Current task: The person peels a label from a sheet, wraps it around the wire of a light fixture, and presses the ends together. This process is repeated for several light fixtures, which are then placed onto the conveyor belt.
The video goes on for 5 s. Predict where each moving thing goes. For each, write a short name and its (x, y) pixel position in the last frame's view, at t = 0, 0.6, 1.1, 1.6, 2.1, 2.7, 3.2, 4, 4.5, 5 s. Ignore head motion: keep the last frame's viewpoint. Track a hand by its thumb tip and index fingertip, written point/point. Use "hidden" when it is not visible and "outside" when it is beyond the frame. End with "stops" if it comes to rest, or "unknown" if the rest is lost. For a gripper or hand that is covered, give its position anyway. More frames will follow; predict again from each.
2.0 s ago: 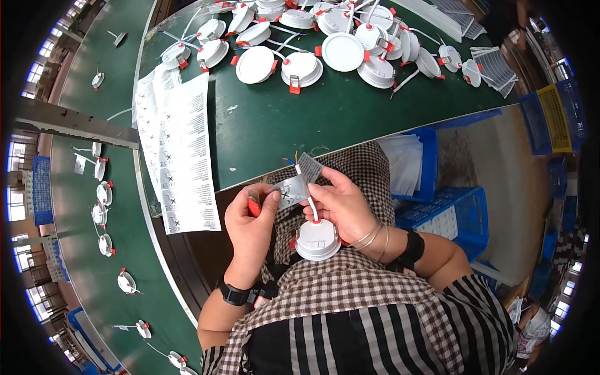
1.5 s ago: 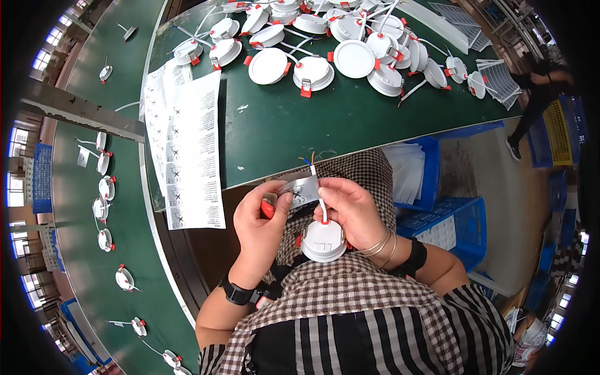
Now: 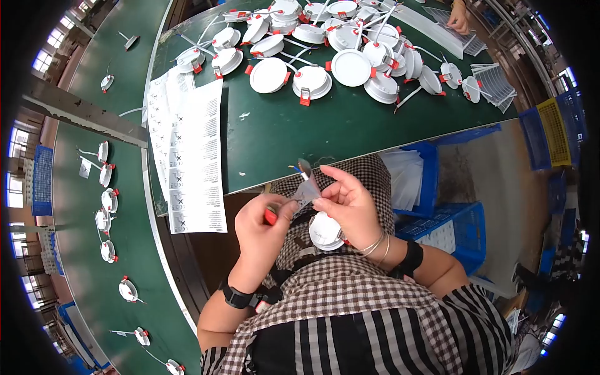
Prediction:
white round downlight with red clips: (326, 231) (322, 245) (321, 242) (321, 242) (322, 242) (322, 243) (321, 243) (321, 242) (319, 238) (331, 227)
silver printed label: (307, 187) (351, 220) (315, 192) (313, 191) (316, 195) (313, 192) (312, 192) (314, 192) (309, 187) (324, 180)
small red-handled tool: (271, 215) (290, 235) (263, 218) (261, 218) (266, 216) (263, 212) (264, 213) (265, 213) (262, 211) (276, 208)
left hand: (291, 211)/(285, 205) (321, 231)/(313, 226) (286, 207)/(278, 208) (283, 206)/(275, 205) (290, 205)/(282, 206) (283, 201)/(277, 203) (282, 202)/(276, 204) (284, 202)/(277, 204) (286, 205)/(271, 181) (300, 201)/(279, 166)
right hand: (318, 202)/(322, 169) (316, 207)/(308, 198) (317, 205)/(310, 203) (315, 206)/(308, 203) (317, 206)/(311, 199) (315, 208)/(309, 203) (316, 208)/(308, 206) (316, 194)/(310, 202) (318, 192)/(319, 181) (333, 183)/(342, 173)

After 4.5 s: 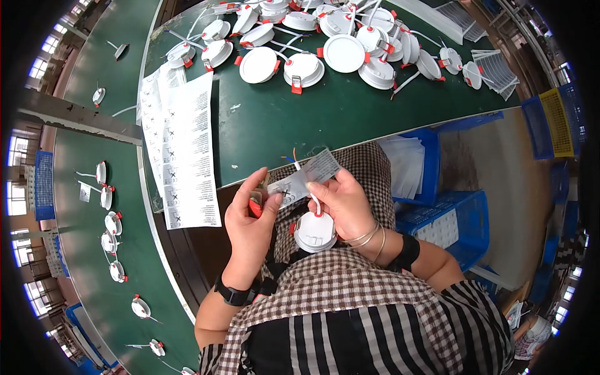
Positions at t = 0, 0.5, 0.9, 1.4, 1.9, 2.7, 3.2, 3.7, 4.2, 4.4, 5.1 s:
white round downlight with red clips: (315, 232) (327, 220) (329, 225) (322, 232) (321, 231) (317, 232) (313, 236) stops
silver printed label: (303, 179) (317, 172) (321, 174) (306, 187) (302, 185) stops
small red-handled tool: (255, 205) (268, 202) (273, 203) (274, 210) (270, 206) (262, 204) (261, 203) (259, 205) (260, 204) (259, 204) (235, 198)
left hand: (280, 198)/(264, 174) (293, 194)/(270, 159) (297, 196)/(276, 159) (293, 200)/(273, 163) (291, 197)/(268, 160) (285, 194)/(251, 158) (286, 195)/(248, 158) (281, 197)/(244, 159) (282, 196)/(245, 158) (282, 196)/(245, 158) (256, 186)/(251, 174)
right hand: (312, 184)/(314, 173) (327, 175)/(337, 164) (332, 178)/(344, 177) (321, 190)/(318, 181) (319, 191)/(315, 186) (313, 191)/(310, 186) (311, 193)/(307, 189) (310, 190)/(305, 189) (311, 189)/(306, 187) (311, 190)/(305, 187) (314, 183)/(308, 185)

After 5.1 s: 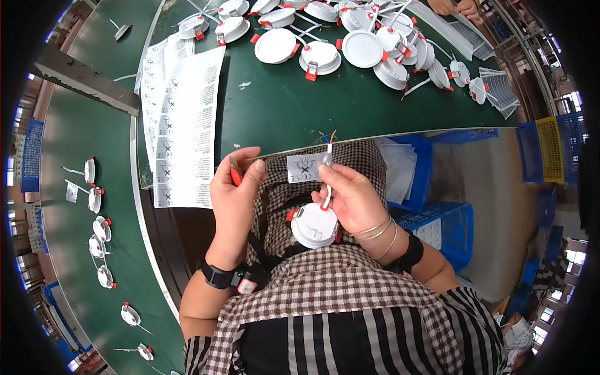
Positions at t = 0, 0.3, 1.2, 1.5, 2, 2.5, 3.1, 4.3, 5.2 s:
white round downlight with red clips: (315, 225) (316, 225) (318, 225) (318, 224) (316, 227) (408, 124) (419, 149) (366, 210) (438, 200)
silver printed label: (307, 168) (309, 167) (304, 175) (298, 174) (299, 172) (346, 176) (349, 209) (344, 158) (456, 173)
small red-handled tool: (235, 173) (250, 173) (293, 159) (279, 141) (247, 165) (256, 172) (258, 181) (324, 129) hidden
left hand: (262, 163)/(257, 149) (268, 163)/(277, 166) (307, 169)/(302, 150) (301, 149)/(295, 142) (275, 165)/(275, 160) (286, 172)/(286, 167) (288, 186)/(288, 181) (347, 146)/(338, 142) (321, 130)/(318, 134)
right hand: (326, 167)/(317, 169) (328, 168)/(321, 168) (314, 176)/(308, 175) (313, 178)/(306, 176) (318, 183)/(309, 178) (366, 187)/(367, 188) (372, 213)/(372, 226) (364, 160)/(353, 161) (457, 187)/(453, 187)

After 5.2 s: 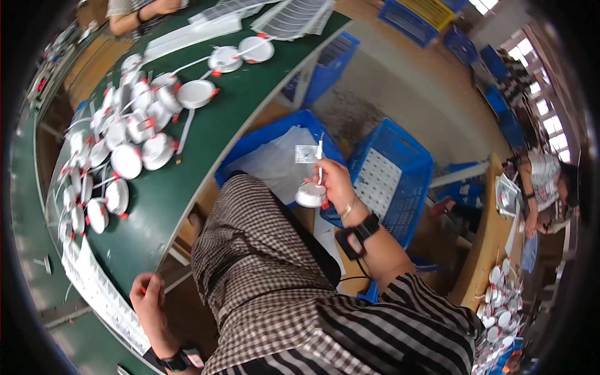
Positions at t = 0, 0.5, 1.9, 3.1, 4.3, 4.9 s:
white round downlight with red clips: (311, 195) (379, 192) hidden hidden hidden hidden
silver printed label: (306, 154) (371, 176) hidden hidden hidden hidden
small red-handled tool: hidden hidden outside (93, 325) hidden (144, 357)
silver printed label: hidden hidden hidden hidden outside (146, 320)
left hand: (152, 277)/(155, 280) (171, 282)/(174, 286) outside (97, 329)/(98, 333) outside (149, 354)/(140, 353)
right hand: (319, 163)/(316, 167) (384, 181)/(387, 179) (127, 351)/(102, 337) (101, 330)/(90, 320) outside/(160, 373) (131, 288)/(124, 274)

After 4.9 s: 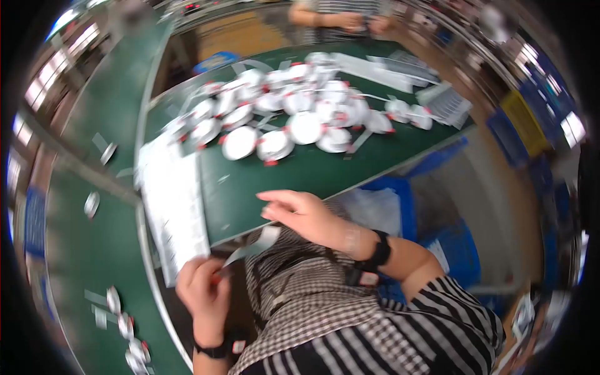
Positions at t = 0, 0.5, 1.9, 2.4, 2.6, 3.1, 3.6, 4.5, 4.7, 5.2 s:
small red-handled tool: (216, 278) hidden hidden (207, 265) (213, 268) (223, 266) stops
silver printed label: (253, 247) hidden (236, 300) (243, 239) (251, 252) (262, 244) (260, 240) stops
white round downlight with red clips: (327, 111) hidden (281, 267) (285, 270) (297, 280) (293, 280) (293, 276) (290, 270) stops
left hand: (221, 278)/(218, 271) (211, 255)/(207, 247) (198, 281)/(194, 278) (223, 257)/(221, 260) (231, 264)/(229, 265) (240, 258)/(238, 261) stops
right hand: (269, 213)/(263, 202) (269, 112)/(268, 117) (258, 239)/(247, 229) (255, 250)/(248, 245) (255, 250)/(246, 242) (268, 256)/(260, 253) (266, 253)/(259, 249) (264, 246)/(264, 257) (265, 244)/(264, 257) (268, 241)/(267, 257)

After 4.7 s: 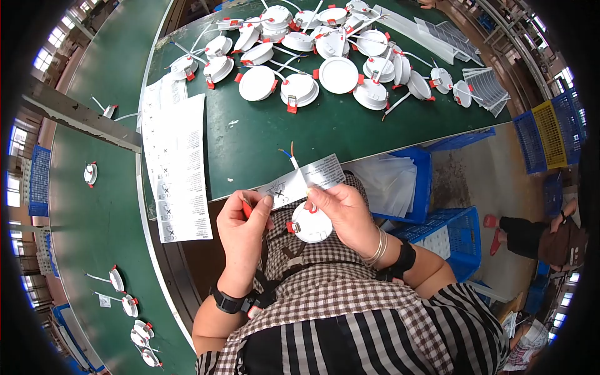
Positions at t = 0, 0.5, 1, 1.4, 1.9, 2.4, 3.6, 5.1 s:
small red-handled tool: (247, 207) (250, 206) (259, 209) (257, 210) (262, 203) (290, 209) (267, 201) (231, 141)
silver printed label: (301, 182) (304, 181) (307, 181) (310, 175) (327, 157) (318, 150) (303, 173) (265, 109)
white round downlight with red clips: (311, 222) (313, 220) (309, 227) (316, 221) (326, 200) (321, 198) (317, 222) (279, 151)
left hand: (268, 198)/(264, 203) (271, 198)/(268, 203) (280, 201)/(277, 204) (280, 202)/(277, 205) (297, 203)/(276, 174) (316, 205)/(307, 198) (290, 190)/(281, 188) (253, 126)/(247, 131)
right hand: (312, 191)/(305, 205) (315, 188)/(308, 206) (320, 179)/(311, 191) (321, 183)/(326, 157) (328, 176)/(368, 124) (322, 171)/(366, 123) (321, 180)/(317, 164) (282, 112)/(284, 105)

